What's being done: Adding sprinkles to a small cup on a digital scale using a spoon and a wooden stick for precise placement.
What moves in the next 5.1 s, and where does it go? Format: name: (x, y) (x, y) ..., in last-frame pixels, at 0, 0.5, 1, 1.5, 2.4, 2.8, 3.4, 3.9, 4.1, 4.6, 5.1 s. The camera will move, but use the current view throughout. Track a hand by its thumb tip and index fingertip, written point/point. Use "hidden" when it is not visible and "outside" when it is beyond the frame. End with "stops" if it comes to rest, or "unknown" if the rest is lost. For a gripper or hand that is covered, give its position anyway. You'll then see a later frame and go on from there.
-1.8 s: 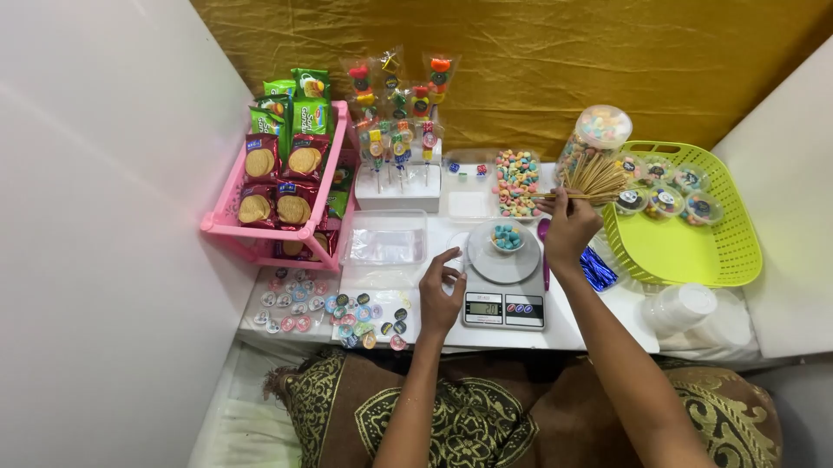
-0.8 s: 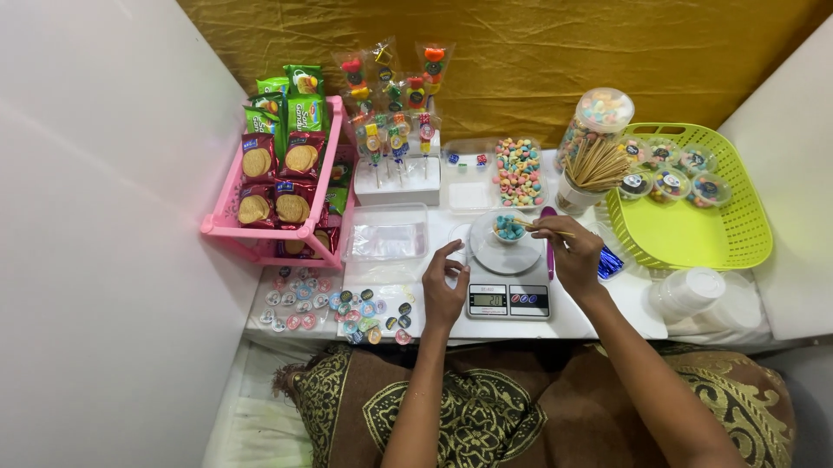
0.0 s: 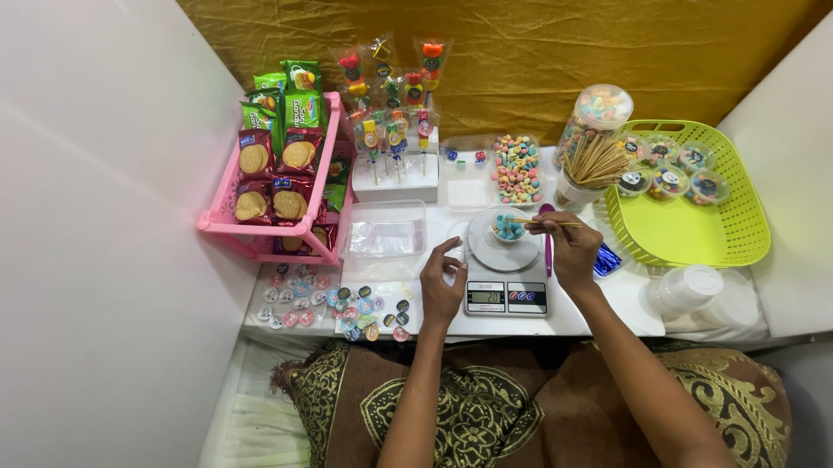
thin wooden stick: (544, 221) (547, 218) (549, 220) (554, 214) (552, 187) (549, 185) (567, 202) (553, 241) (554, 239) (560, 227) (563, 233)
right hand: (545, 215)/(535, 223) (554, 207)/(542, 218) (550, 209)/(539, 219) (557, 204)/(543, 213) (547, 176)/(539, 179) (541, 176)/(535, 176) (564, 193)/(554, 190) (550, 235)/(537, 233) (553, 235)/(539, 232) (564, 221)/(546, 224) (570, 226)/(553, 231)

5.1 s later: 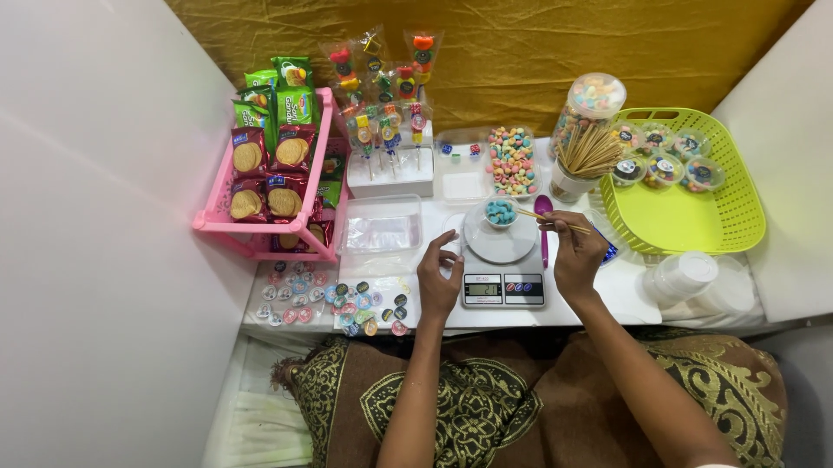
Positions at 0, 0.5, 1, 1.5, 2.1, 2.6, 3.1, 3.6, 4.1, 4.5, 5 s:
thin wooden stick: (554, 221) (546, 225) (564, 226) (552, 188) (536, 166) (543, 169) (544, 210) (553, 201) (526, 154) (545, 162) (542, 207)
left hand: (460, 258)/(454, 232) (460, 258)/(454, 232) (459, 258)/(440, 222) (460, 258)/(449, 227) stops
right hand: (562, 214)/(545, 220) (549, 216)/(536, 226) (573, 218)/(555, 224) (545, 176)/(535, 182) (528, 152)/(518, 157) (536, 157)/(526, 158) (538, 204)/(530, 207) (546, 191)/(534, 197) (515, 144)/(507, 150) (539, 151)/(526, 154) (542, 200)/(530, 206)

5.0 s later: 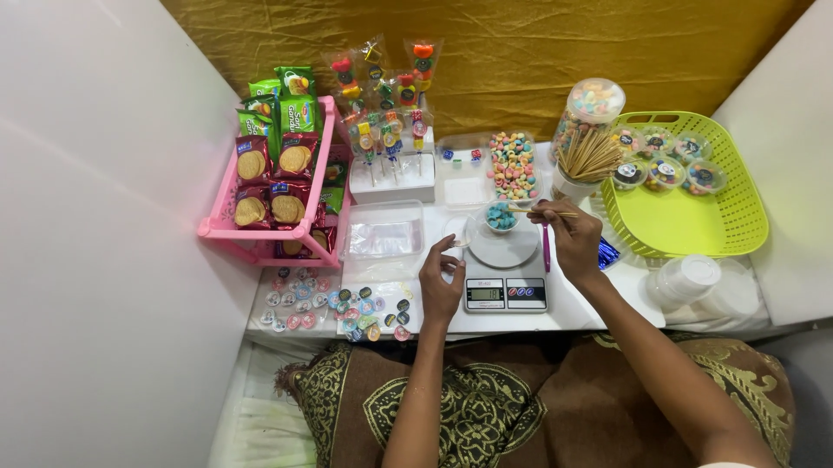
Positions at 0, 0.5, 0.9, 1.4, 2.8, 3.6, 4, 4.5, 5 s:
thin wooden stick: (544, 212) (544, 171) (537, 146) (531, 148) (533, 155) (532, 155) (533, 163) (545, 178) (540, 223)
right hand: (543, 204)/(532, 210) (537, 159)/(528, 165) (536, 137)/(526, 139) (529, 142)/(520, 145) (533, 148)/(521, 150) (533, 147)/(524, 147) (528, 150)/(521, 157) (539, 168)/(528, 172) (541, 216)/(525, 220)

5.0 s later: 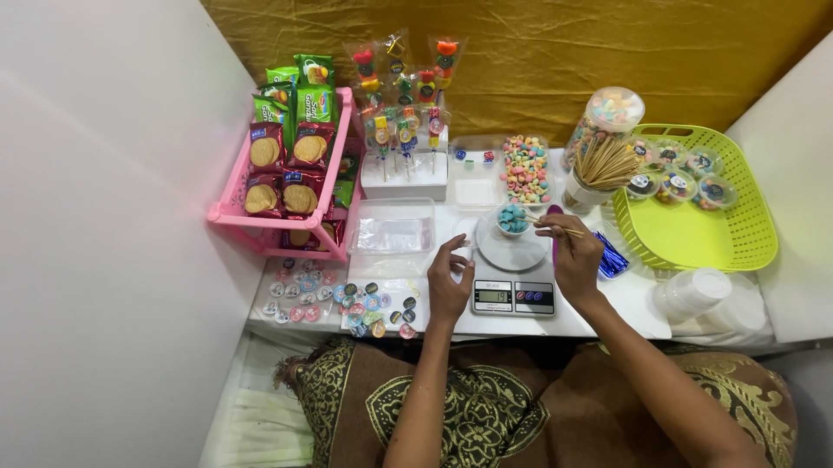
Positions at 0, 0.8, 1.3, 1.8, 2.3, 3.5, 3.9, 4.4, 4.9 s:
thin wooden stick: (556, 227) (557, 183) (547, 155) (558, 166) (556, 225) (551, 225) (556, 224) (548, 225) (547, 230)
right hand: (557, 221)/(540, 224) (552, 168)/(540, 173) (547, 144)/(534, 151) (556, 155)/(541, 160) (554, 218)/(540, 222) (553, 217)/(536, 226) (561, 215)/(540, 223) (553, 216)/(536, 224) (544, 222)/(531, 229)

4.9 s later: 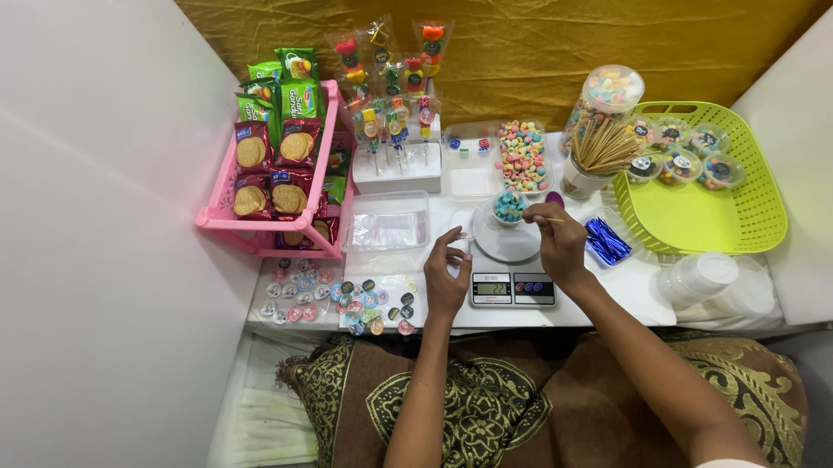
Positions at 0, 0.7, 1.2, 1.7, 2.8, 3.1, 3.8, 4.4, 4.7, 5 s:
thin wooden stick: (541, 217) (548, 208) (547, 188) (556, 196) (552, 203) (562, 202) stops
small clear cup of blue candies: (510, 208) (510, 208) (510, 208) (510, 208) (510, 208) (510, 208) (515, 213) (538, 226) (543, 227) (547, 232)
clear round plastic lid: (463, 230) (463, 232) (464, 230) (465, 231) (466, 232) (467, 232) (466, 235) (484, 230) (507, 217) (547, 223)
left hand: (467, 255)/(460, 228) (468, 256)/(461, 228) (468, 255)/(461, 228) (469, 256)/(462, 228) (470, 256)/(463, 228) (471, 256)/(465, 229) (473, 261)/(465, 231) (499, 262)/(453, 221) (521, 259)/(483, 216) (541, 257)/(533, 221)
right hand: (537, 210)/(525, 217) (549, 203)/(536, 205) (536, 180)/(530, 177) (545, 189)/(541, 188) (548, 230)/(557, 199) (586, 223)/(575, 221) (507, 230)/(517, 191) (524, 248)/(545, 200) (529, 246)/(559, 196) (525, 253)/(576, 201)

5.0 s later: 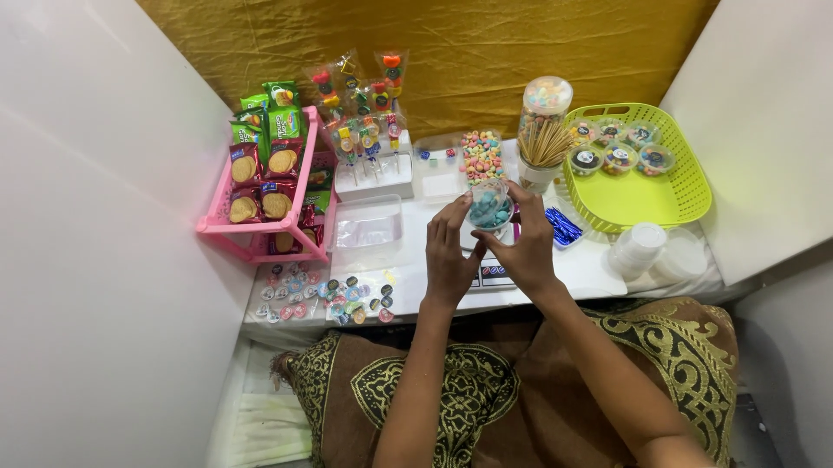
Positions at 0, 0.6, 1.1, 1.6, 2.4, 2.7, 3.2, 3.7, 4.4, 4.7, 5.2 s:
small clear cup of blue candies: (489, 212) (492, 224) (496, 218) (489, 211) (480, 212) (475, 222) (475, 225) (478, 235) (478, 240) stops
clear round plastic lid: (485, 202) (494, 212) (496, 211) (488, 206) (480, 208) (475, 218) (475, 221) (478, 231) stops
left hand: (487, 234)/(471, 198) (497, 232)/(486, 205) (491, 233)/(486, 205) (480, 221)/(482, 205) (463, 227)/(470, 202) (463, 227)/(453, 204) (465, 229)/(464, 211) (468, 221)/(471, 216) stops
right hand: (471, 228)/(504, 180) (485, 241)/(501, 188) (497, 224)/(512, 203) (490, 226)/(503, 204) (497, 211)/(495, 211) (486, 220)/(482, 211) (486, 210)/(471, 205) (485, 213)/(475, 215) (480, 217)/(476, 221) (486, 222)/(478, 221) (489, 225)/(479, 221)

